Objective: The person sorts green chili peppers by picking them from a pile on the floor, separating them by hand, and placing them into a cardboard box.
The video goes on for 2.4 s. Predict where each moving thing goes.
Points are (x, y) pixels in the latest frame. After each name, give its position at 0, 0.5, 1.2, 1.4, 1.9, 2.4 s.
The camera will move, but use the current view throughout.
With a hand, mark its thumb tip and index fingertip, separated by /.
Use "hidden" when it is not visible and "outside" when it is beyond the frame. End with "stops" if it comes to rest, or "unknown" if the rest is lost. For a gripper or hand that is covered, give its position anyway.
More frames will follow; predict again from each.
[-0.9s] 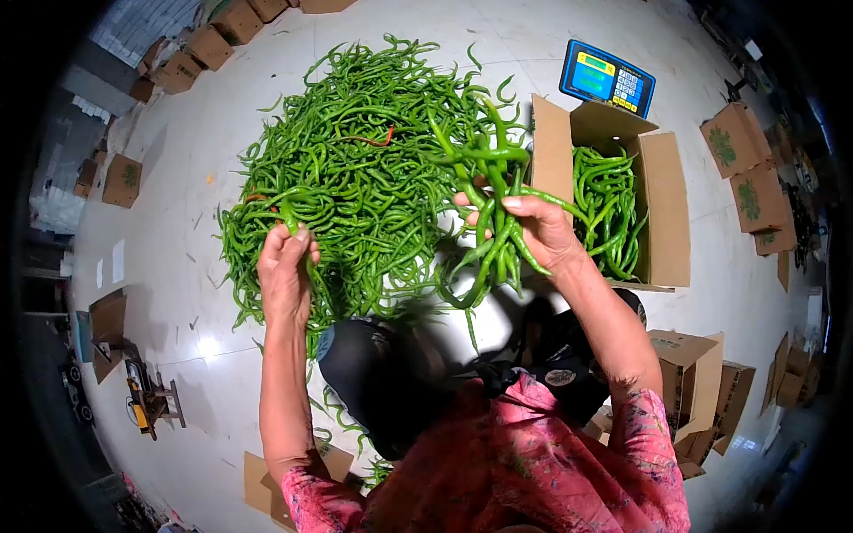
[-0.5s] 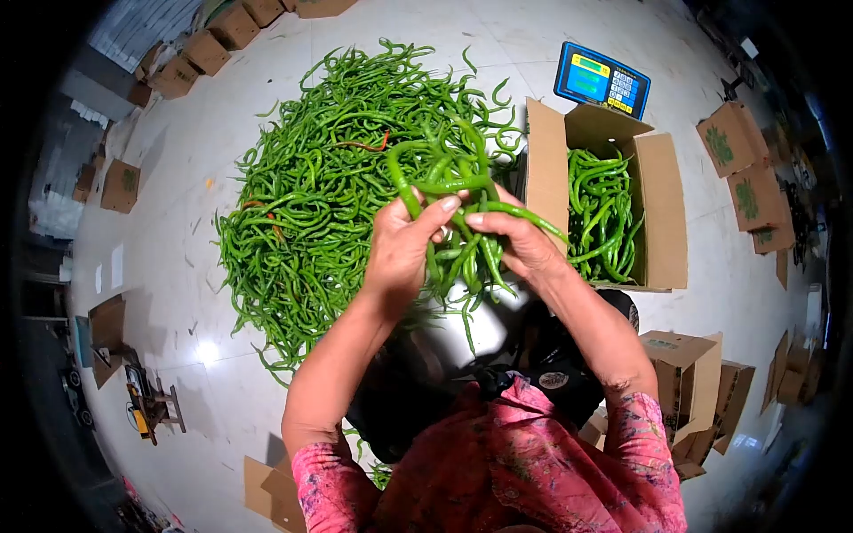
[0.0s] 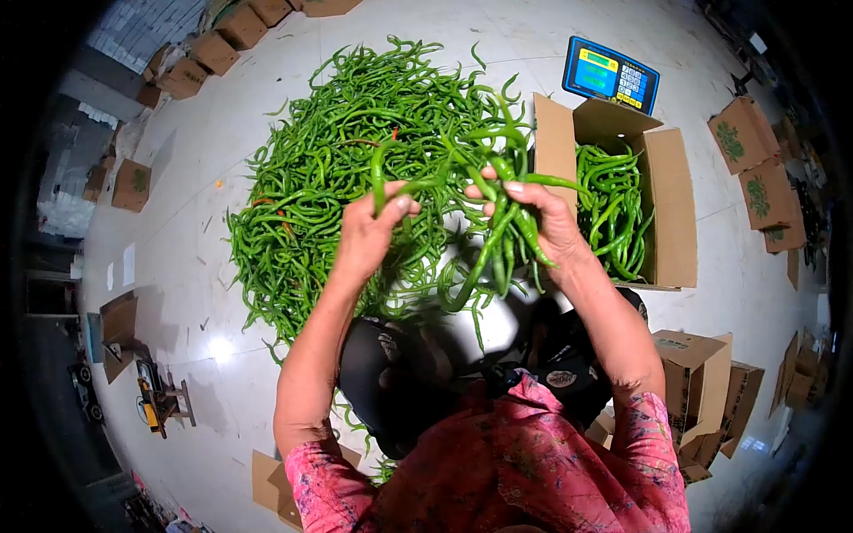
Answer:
bunch of green chili peppers: (504, 203) (518, 191) (529, 185) (534, 182) (547, 171) (500, 227)
curved green chili pepper: (378, 176) (309, 306) hidden hidden hidden hidden
long green chili pepper: hidden hidden (506, 247) (506, 245) (455, 216) (456, 233)
left hand: (406, 199)/(409, 188) (314, 317)/(320, 313) (485, 219)/(500, 222) (474, 207)/(492, 212) (390, 185)/(408, 187) (417, 185)/(435, 182)
right hand: (512, 187)/(487, 173) (534, 193)/(493, 164) (530, 177)/(515, 157) (538, 174)/(523, 151) (551, 171)/(538, 147) (491, 224)/(476, 207)

